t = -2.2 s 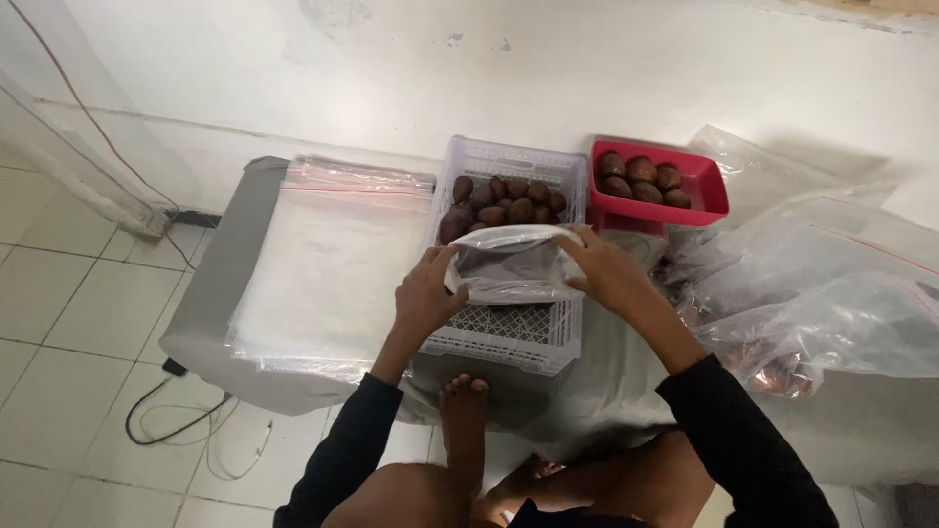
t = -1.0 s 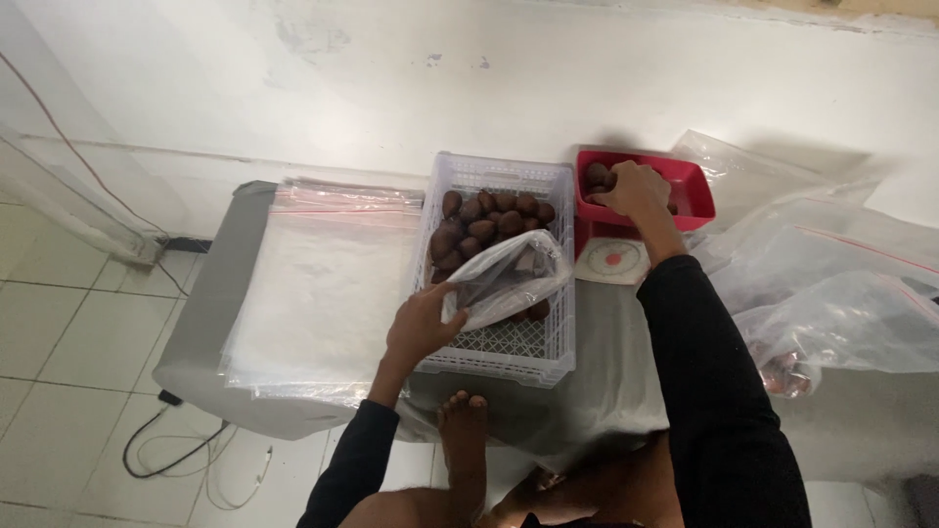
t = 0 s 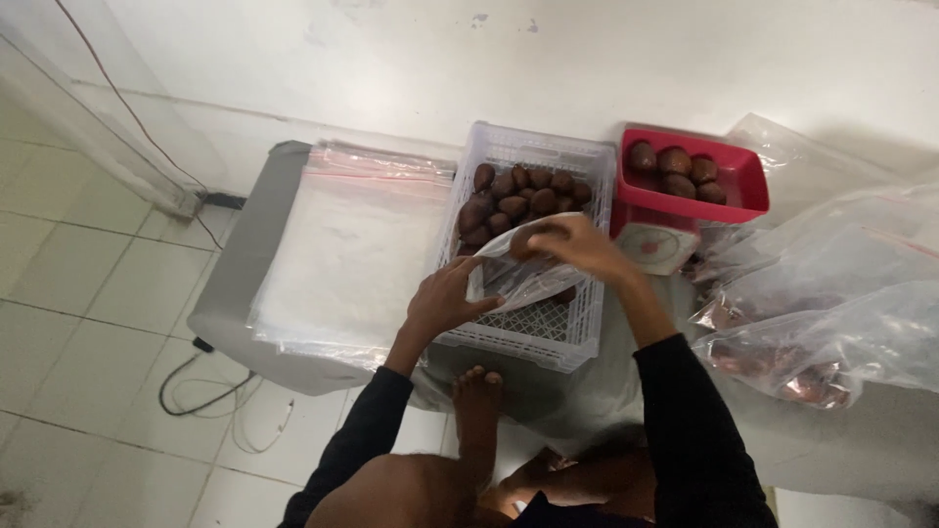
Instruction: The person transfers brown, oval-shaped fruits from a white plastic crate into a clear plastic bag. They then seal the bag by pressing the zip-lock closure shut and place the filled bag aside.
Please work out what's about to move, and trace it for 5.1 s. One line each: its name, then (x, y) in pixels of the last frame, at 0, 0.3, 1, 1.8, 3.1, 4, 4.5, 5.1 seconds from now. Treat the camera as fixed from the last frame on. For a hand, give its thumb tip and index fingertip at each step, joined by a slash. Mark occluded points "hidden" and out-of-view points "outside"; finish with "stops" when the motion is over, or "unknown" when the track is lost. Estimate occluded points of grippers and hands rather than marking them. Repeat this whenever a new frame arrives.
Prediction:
brown oval fruit: (528, 243) (508, 263) (491, 273) (485, 276) hidden hidden hidden hidden
brown oval fruit: (641, 155) (641, 155) (641, 155) (641, 155) (647, 146) (488, 274) (494, 278) hidden
right hand: (520, 236)/(528, 228) (506, 268)/(506, 248) (482, 290)/(468, 273) (493, 289)/(488, 282) (630, 154)/(658, 148) (493, 290)/(488, 259) (491, 296)/(492, 264) (558, 239)/(557, 228)

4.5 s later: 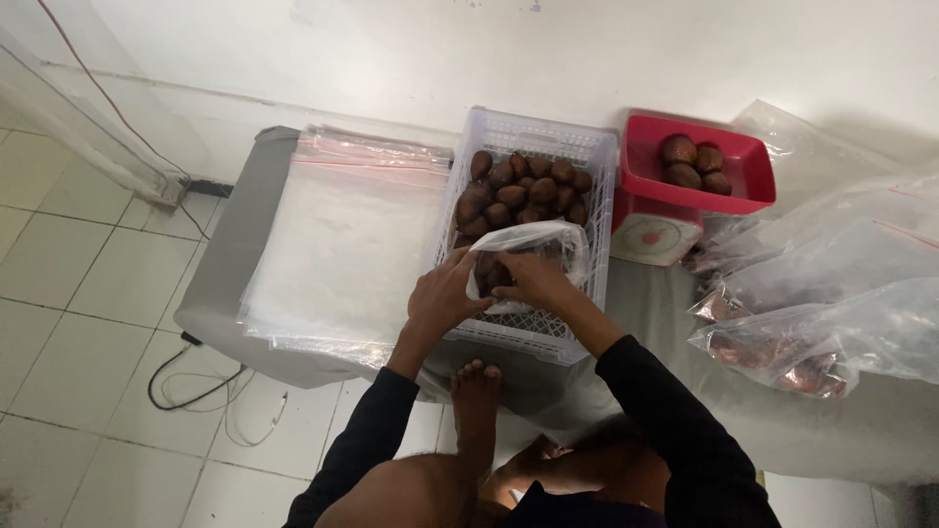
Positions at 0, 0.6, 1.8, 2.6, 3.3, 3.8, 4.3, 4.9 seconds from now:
brown oval fruit: (681, 176) (681, 176) (678, 153) (499, 269) (505, 277) stops
left hand: (495, 302)/(478, 255) (491, 297)/(474, 254) (484, 301)/(476, 250) (473, 292)/(477, 255) stops
right hand: (493, 290)/(494, 257) (563, 232)/(563, 220) (687, 150)/(706, 148) (498, 265)/(507, 259) (501, 284)/(520, 272) (508, 271)/(528, 273) (673, 148)/(689, 133) (676, 168)/(700, 146)

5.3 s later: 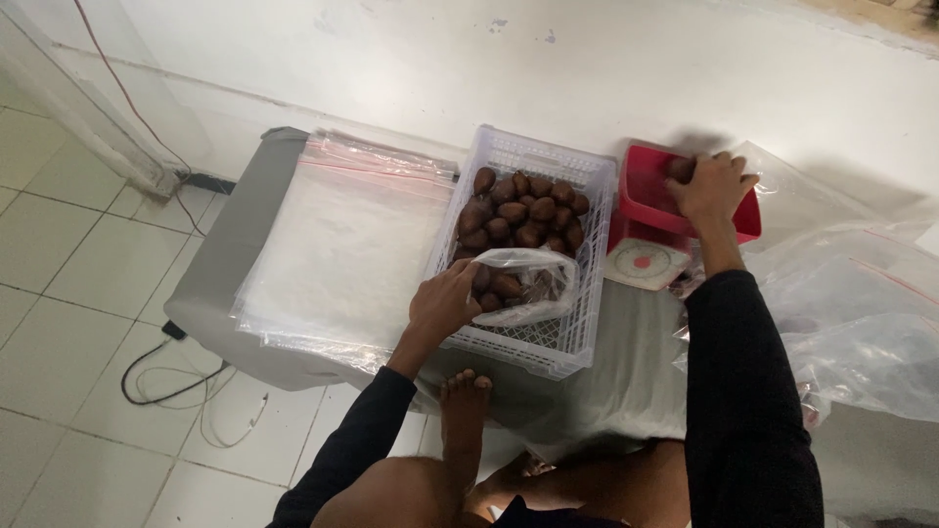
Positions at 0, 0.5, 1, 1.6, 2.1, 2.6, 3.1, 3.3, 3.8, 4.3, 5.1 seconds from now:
brown oval fruit: (681, 170) (540, 271) (528, 275) hidden hidden hidden hidden hidden hidden hidden hidden
brown oval fruit: (697, 190) (697, 190) (697, 190) (697, 190) (697, 190) (697, 190) (697, 190) (697, 190) (697, 191) (723, 161) (531, 301)
right hand: (666, 181)/(699, 168) (535, 293)/(537, 262) (521, 292)/(536, 269) (527, 308)/(545, 273) (521, 330)/(559, 331) (542, 320)/(553, 326) (535, 302)/(536, 298) (628, 214)/(637, 211) (687, 190)/(729, 187) (711, 166)/(737, 156) (545, 317)/(538, 301)

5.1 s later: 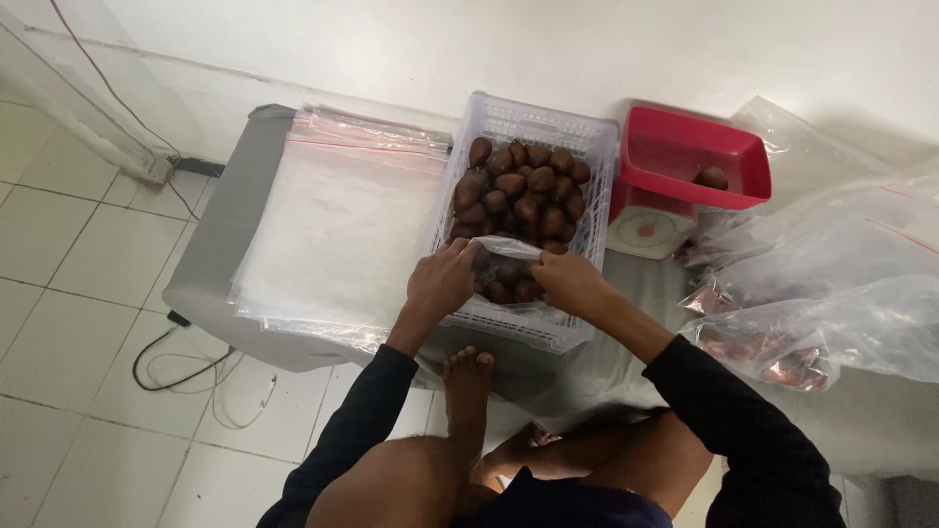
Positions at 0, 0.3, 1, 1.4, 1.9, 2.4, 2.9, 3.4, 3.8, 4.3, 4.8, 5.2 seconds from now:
clear plastic zip bag: (511, 273) (509, 273) (514, 274) (519, 279) (519, 278) (516, 279) (514, 276) (514, 274) (509, 275) (513, 269) (532, 252) (537, 245)
brown oval fruit: (710, 177) (710, 177) (710, 177) (710, 177) (710, 178) (639, 157) (498, 276) (488, 268) hidden hidden hidden hidden
left hand: (468, 273)/(477, 247) (468, 272)/(477, 248) (467, 273)/(475, 246) (468, 268)/(480, 248) (467, 271)/(478, 245) (464, 269)/(478, 244) (467, 272)/(474, 249) (466, 271)/(472, 248) (465, 272)/(472, 246) (458, 263)/(465, 238) (454, 253)/(482, 233) (460, 227)/(489, 214)
right hand: (548, 293)/(539, 276) (543, 283)/(546, 290) (549, 293)/(547, 292) (723, 122)/(731, 123) (689, 179)/(729, 166) (625, 157)/(626, 145) (505, 289)/(492, 268) (493, 284)/(476, 270) (531, 278)/(531, 257) (559, 262)/(568, 251) (582, 240)/(592, 248) (592, 244)/(603, 231)

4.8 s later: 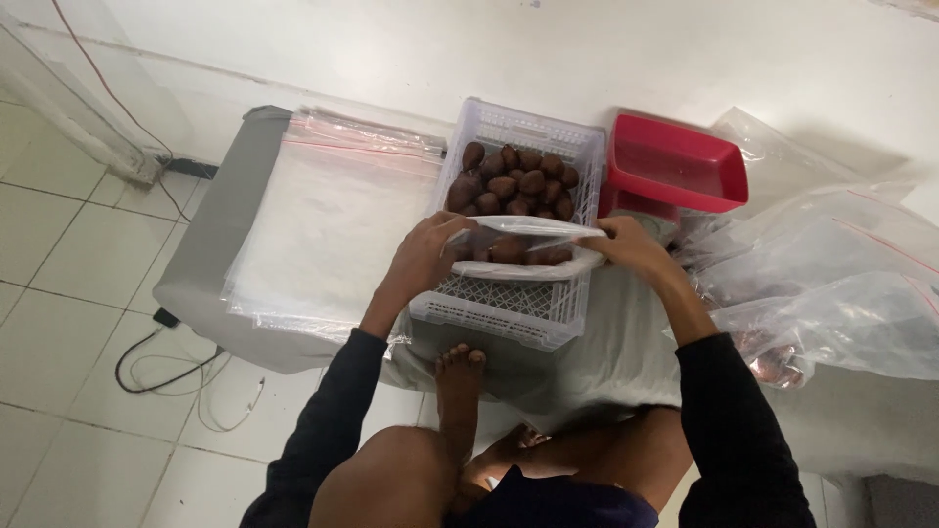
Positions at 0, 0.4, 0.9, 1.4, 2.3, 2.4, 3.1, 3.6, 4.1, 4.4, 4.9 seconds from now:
clear plastic zip bag: (525, 248) (530, 241) (531, 237) (527, 250) (519, 269) stops
left hand: (451, 248)/(477, 228) (457, 220)/(486, 208) (454, 215)/(483, 181) (447, 224)/(443, 221) (461, 253)/(454, 249) (464, 257)/(453, 251) (436, 252)/(432, 245) (430, 265)/(426, 255) (444, 261)/(435, 255) (465, 263)/(453, 262) (453, 258)/(455, 256)
right hand: (573, 236)/(582, 245) (582, 242)/(592, 230) (580, 241)/(592, 247) (579, 247)/(590, 258) (583, 269)/(585, 270) (581, 271)/(587, 273) (597, 281)/(612, 284) (585, 288)/(593, 285) (579, 284)/(588, 294) (575, 280)/(585, 290) (572, 285)/(583, 289)

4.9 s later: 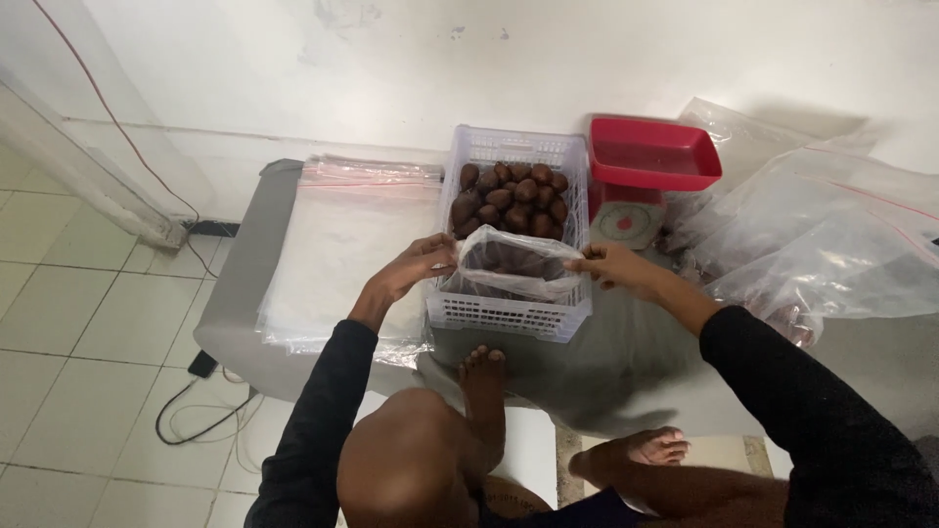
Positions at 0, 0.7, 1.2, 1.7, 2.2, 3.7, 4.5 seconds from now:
left hand: (458, 254)/(460, 254) (461, 260)/(461, 250) (464, 258)/(455, 254) (449, 253)/(440, 251) (438, 255)/(434, 248) (461, 244)/(454, 248) (438, 263)/(437, 256)
right hand: (568, 266)/(579, 269) (572, 274)/(574, 272) (574, 256)/(583, 258) (591, 258)/(601, 258) (593, 257)/(593, 245) (578, 268)/(577, 267) (588, 263)/(602, 263)

